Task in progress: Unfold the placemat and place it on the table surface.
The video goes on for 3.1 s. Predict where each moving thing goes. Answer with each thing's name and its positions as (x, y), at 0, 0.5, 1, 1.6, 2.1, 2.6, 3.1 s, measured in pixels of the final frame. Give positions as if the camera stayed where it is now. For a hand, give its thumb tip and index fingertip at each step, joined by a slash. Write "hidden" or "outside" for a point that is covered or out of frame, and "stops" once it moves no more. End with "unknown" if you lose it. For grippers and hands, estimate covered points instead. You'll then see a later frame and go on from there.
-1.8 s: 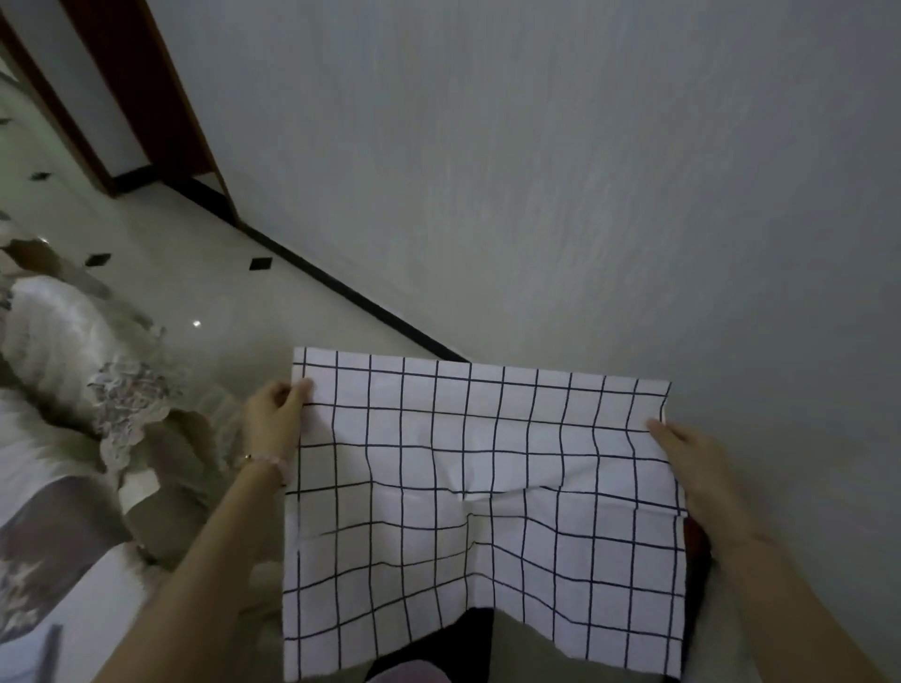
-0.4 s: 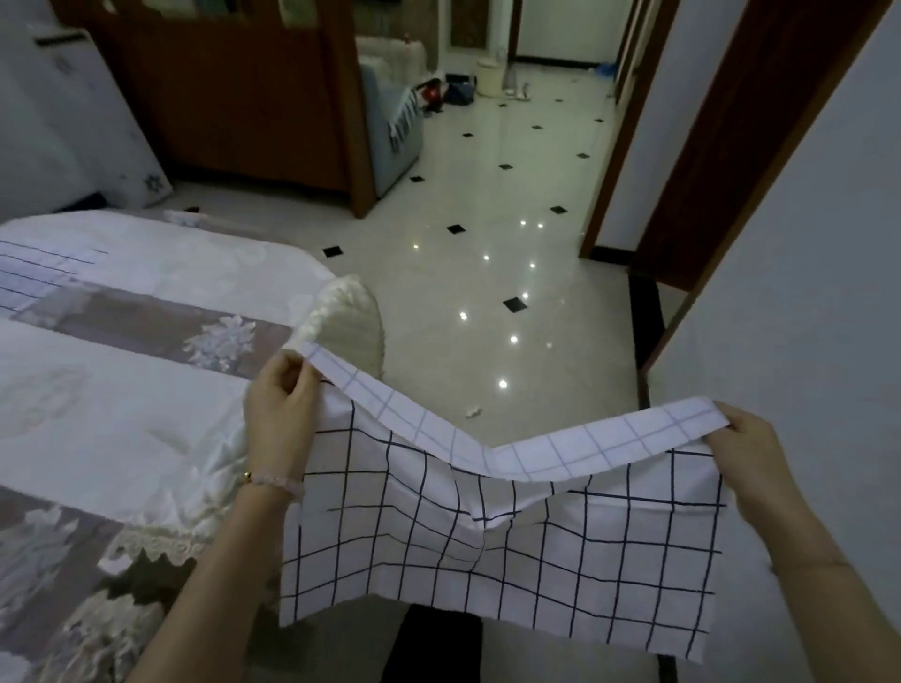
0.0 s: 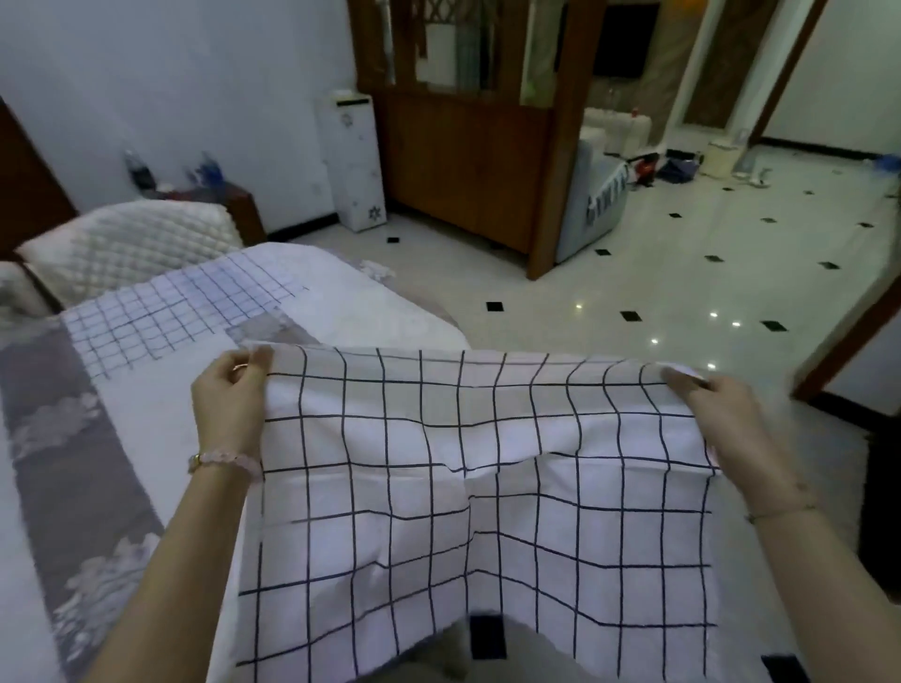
white grid-pattern placemat: (472, 486) (357, 473) (317, 460) (296, 450) (298, 446) (285, 428) (284, 430)
left hand: (265, 347)/(275, 359) (113, 480)/(121, 497) (98, 488)/(113, 502) (105, 461)/(111, 471) (151, 558)/(139, 557) (140, 532)/(118, 538) (262, 504)/(238, 481)
right hand: (664, 366)/(653, 367) (436, 338)/(450, 351) (382, 342)/(399, 354) (356, 336)/(358, 344) (398, 379)/(403, 374) (385, 365)/(390, 359) (361, 378)/(354, 367)

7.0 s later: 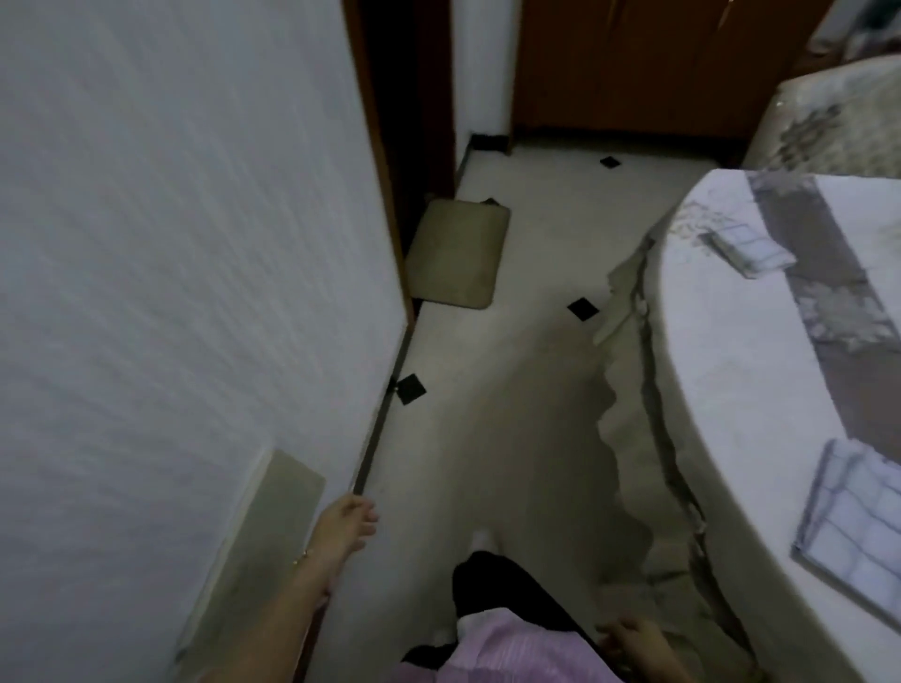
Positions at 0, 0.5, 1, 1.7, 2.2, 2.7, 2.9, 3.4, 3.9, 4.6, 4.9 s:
white grid-pattern placemat: (748, 248) (748, 248) (748, 248) (738, 247) (788, 232) (792, 230) (797, 209) (825, 200) (770, 230) (795, 230) (795, 223)

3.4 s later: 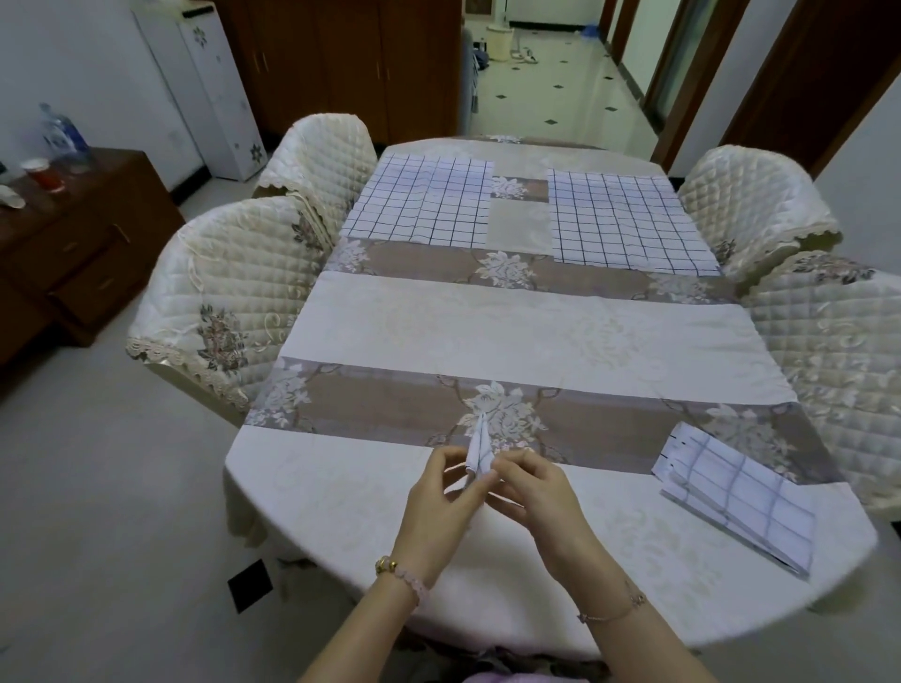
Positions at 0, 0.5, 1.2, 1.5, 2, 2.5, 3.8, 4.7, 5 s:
white grid-pattern placemat: (480, 448) (478, 502) (485, 475) (486, 479) (479, 469) (492, 497) (491, 499) (475, 505) (474, 492)
left hand: (493, 472)/(482, 458) (417, 435)/(412, 461) (520, 519)/(514, 478) (523, 501)/(517, 487) (397, 416)/(393, 448) (413, 482)/(412, 494) (413, 456)/(412, 462) (457, 569)/(463, 528) (463, 530)/(465, 492)
right hand: (489, 464)/(481, 467) (545, 456)/(530, 455) (521, 486)/(505, 505) (518, 487)/(506, 505) (567, 466)/(557, 468) (571, 447)/(567, 457) (543, 456)/(536, 447) (601, 449)/(608, 475) (597, 557)/(588, 559)

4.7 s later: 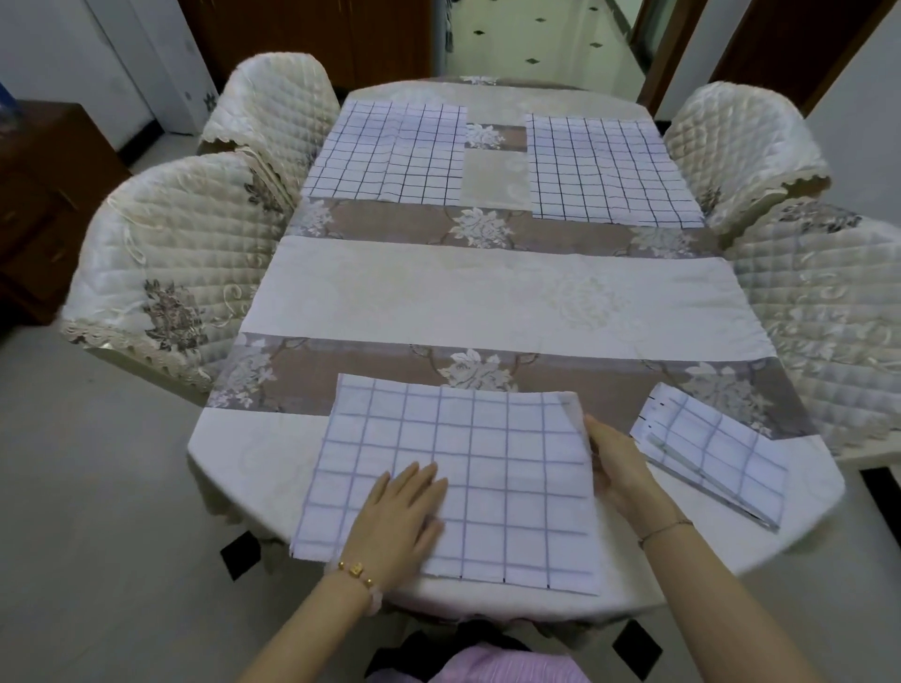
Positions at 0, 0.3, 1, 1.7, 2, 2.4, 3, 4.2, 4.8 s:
white grid-pattern placemat: (450, 479) (449, 465) (441, 480) (446, 442) (432, 492) (432, 508) (409, 518) outside outside
left hand: (435, 542)/(440, 500) (439, 504)/(441, 465) (531, 507)/(525, 519) (278, 327)/(284, 337) (253, 363)/(253, 377) (239, 453)/(245, 457) (221, 558)/(223, 563) outside outside
right hand: (579, 416)/(586, 442) (574, 523)/(566, 525) (552, 520)/(544, 527) (648, 368)/(639, 365) (610, 361)/(607, 378) (591, 425)/(586, 438) (521, 441)/(548, 456) outside outside

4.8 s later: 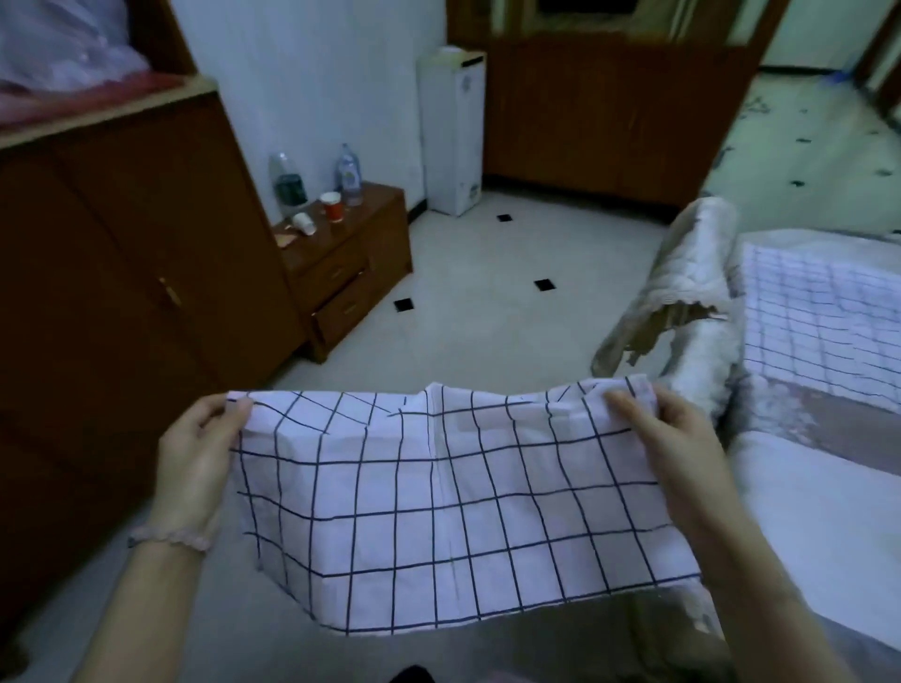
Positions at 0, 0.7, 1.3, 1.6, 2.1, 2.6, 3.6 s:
white grid-pattern placemat: (450, 493) (827, 400) outside outside outside outside outside
left hand: (245, 398)/(256, 395) (767, 235)/(768, 240) outside (885, 435)/(885, 435) (856, 429)/(869, 416) (867, 432)/(874, 418) outside/(888, 533)
right hand: (613, 393)/(609, 413) outside outside outside outside outside outside

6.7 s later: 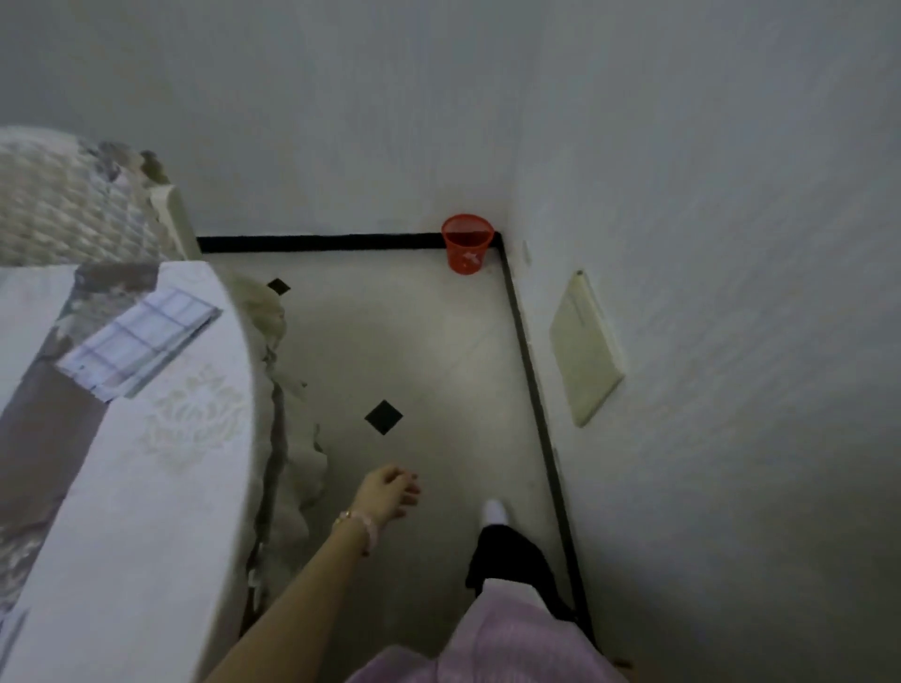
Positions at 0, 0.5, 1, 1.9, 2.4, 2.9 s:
white grid-pattern placemat: (139, 342) (139, 342) (139, 342) (145, 333) (107, 327) (96, 321)

